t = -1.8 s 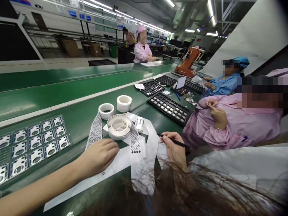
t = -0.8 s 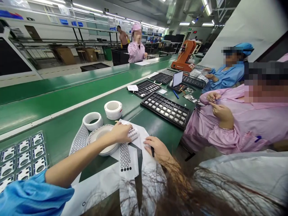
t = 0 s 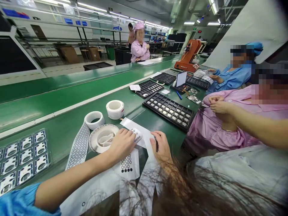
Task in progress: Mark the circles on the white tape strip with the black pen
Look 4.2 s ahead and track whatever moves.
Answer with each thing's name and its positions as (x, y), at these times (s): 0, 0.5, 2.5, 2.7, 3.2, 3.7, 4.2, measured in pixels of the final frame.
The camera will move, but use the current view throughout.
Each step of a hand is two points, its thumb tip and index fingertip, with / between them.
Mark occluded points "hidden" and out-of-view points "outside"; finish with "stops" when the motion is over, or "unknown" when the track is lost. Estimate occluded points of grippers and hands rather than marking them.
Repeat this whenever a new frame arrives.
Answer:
black pen-like tweezers: (157, 145) (158, 154) (163, 151) (154, 149) (162, 151) stops
left hand: (135, 143)/(133, 142) (131, 141)/(134, 135) unknown
right hand: (152, 140)/(149, 135) (150, 146)/(148, 143) (170, 149)/(157, 148) (164, 145)/(151, 147) (153, 150)/(156, 153) stops

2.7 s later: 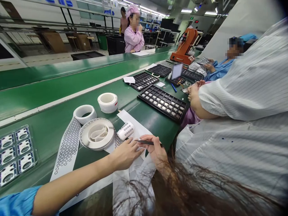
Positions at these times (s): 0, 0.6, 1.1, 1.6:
black pen-like tweezers: (148, 142) (156, 144) stops
right hand: (158, 138)/(145, 140) (147, 143)/(150, 145) stops

